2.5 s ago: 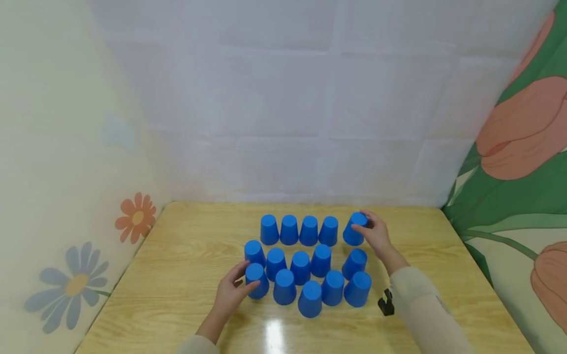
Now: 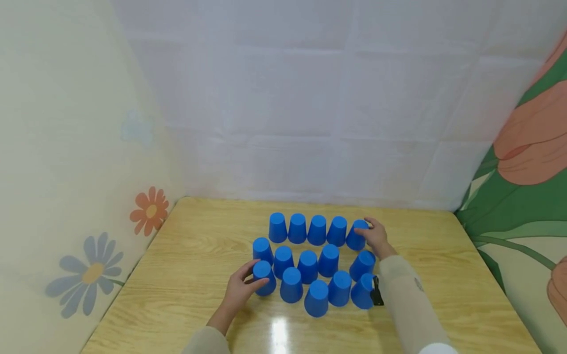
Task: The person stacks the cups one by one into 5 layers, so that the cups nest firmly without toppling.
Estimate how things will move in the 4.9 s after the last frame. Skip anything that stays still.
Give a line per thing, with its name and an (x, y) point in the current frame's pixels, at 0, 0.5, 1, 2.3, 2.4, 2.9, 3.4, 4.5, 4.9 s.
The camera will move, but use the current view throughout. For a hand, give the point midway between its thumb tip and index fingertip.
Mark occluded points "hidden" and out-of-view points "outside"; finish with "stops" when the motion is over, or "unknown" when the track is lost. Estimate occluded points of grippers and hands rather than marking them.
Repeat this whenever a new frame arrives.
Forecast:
blue plastic cup: (264, 278) (263, 279) (250, 281) (226, 248) (227, 244) (234, 227) (252, 218) (287, 205) (297, 206)
left hand: (247, 265) (246, 264) (233, 266) (209, 233) (210, 229) (217, 215) (234, 206) (271, 193) (280, 194)
right hand: (342, 223) (345, 215) (352, 220) (352, 262) (351, 264) (349, 270) stops

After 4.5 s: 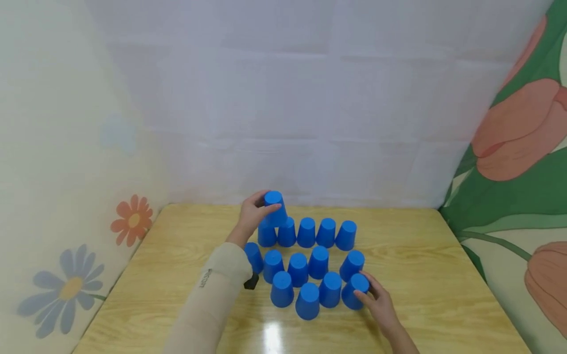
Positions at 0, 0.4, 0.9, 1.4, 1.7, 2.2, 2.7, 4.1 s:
blue plastic cup: (276, 208) (285, 209) (292, 212) (295, 212) stops
left hand: (258, 196) (268, 197) (275, 199) (279, 200) (281, 200) (280, 202) (276, 201) (256, 232)

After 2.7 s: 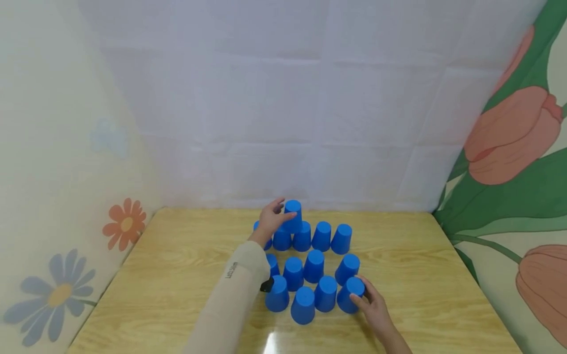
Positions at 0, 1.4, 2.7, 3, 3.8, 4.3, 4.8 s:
blue plastic cup: (351, 295) (354, 294) (343, 253) (337, 245) (326, 228) (322, 222) (319, 218)
left hand: (272, 204) (252, 235) (262, 274) (264, 278) stops
right hand: (333, 279) (337, 277) (326, 240) (320, 232) (307, 215) (303, 210) (300, 206)

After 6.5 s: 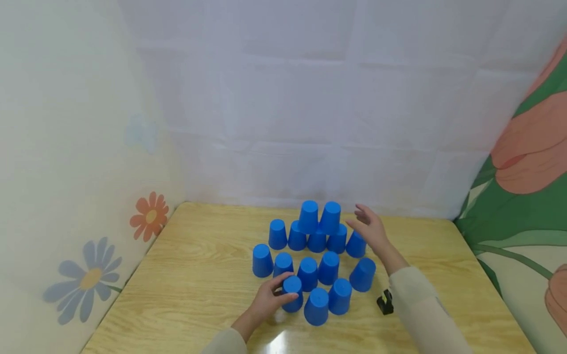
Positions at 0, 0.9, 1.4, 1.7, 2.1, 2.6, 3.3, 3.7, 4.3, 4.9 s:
blue plastic cup: (292, 294) (293, 293) (293, 292) (292, 282) (286, 256) (284, 234) (283, 217) stops
left hand: (278, 278) (278, 279) (278, 276) (277, 267) (271, 241) (269, 220) (266, 203) stops
right hand: (331, 210) (345, 253) (344, 261) stops

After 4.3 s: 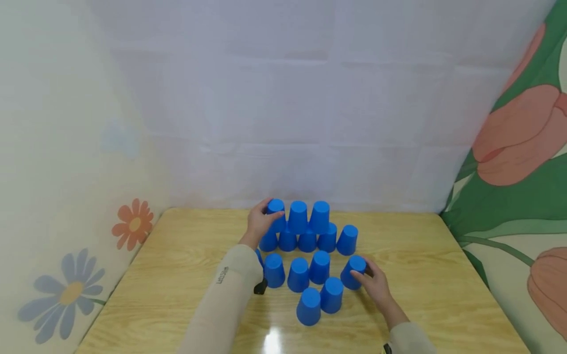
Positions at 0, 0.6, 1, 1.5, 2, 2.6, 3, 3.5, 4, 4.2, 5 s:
blue plastic cup: (353, 272) (353, 273) (353, 272) (353, 272) (353, 272) (353, 269) (355, 260) (354, 242) (350, 226) (348, 224) (343, 220)
left hand: (259, 203) (258, 203) (258, 204) (250, 207) (239, 223) (235, 244) (235, 249) (235, 249) (237, 252) stops
right hand: (335, 260) (335, 260) (335, 260) (335, 260) (335, 260) (335, 256) (336, 248) (336, 230) (331, 215) (329, 212) (325, 209)

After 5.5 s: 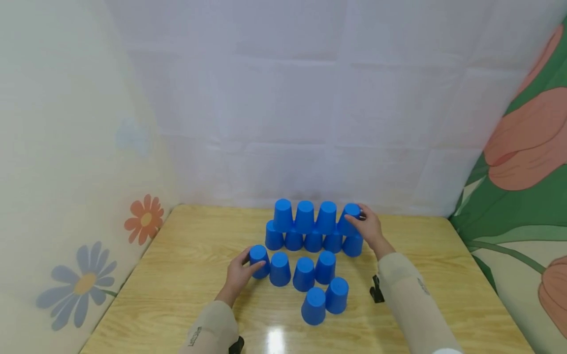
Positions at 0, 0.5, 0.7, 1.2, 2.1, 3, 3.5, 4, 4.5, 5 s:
blue plastic cup: (260, 262) (259, 262) (259, 262) (257, 261) (253, 260) (242, 231) (245, 210) (255, 195) (265, 188) (282, 180)
right hand: (331, 209) (333, 207) (335, 204) (338, 204) (333, 243) (318, 273) (316, 280) stops

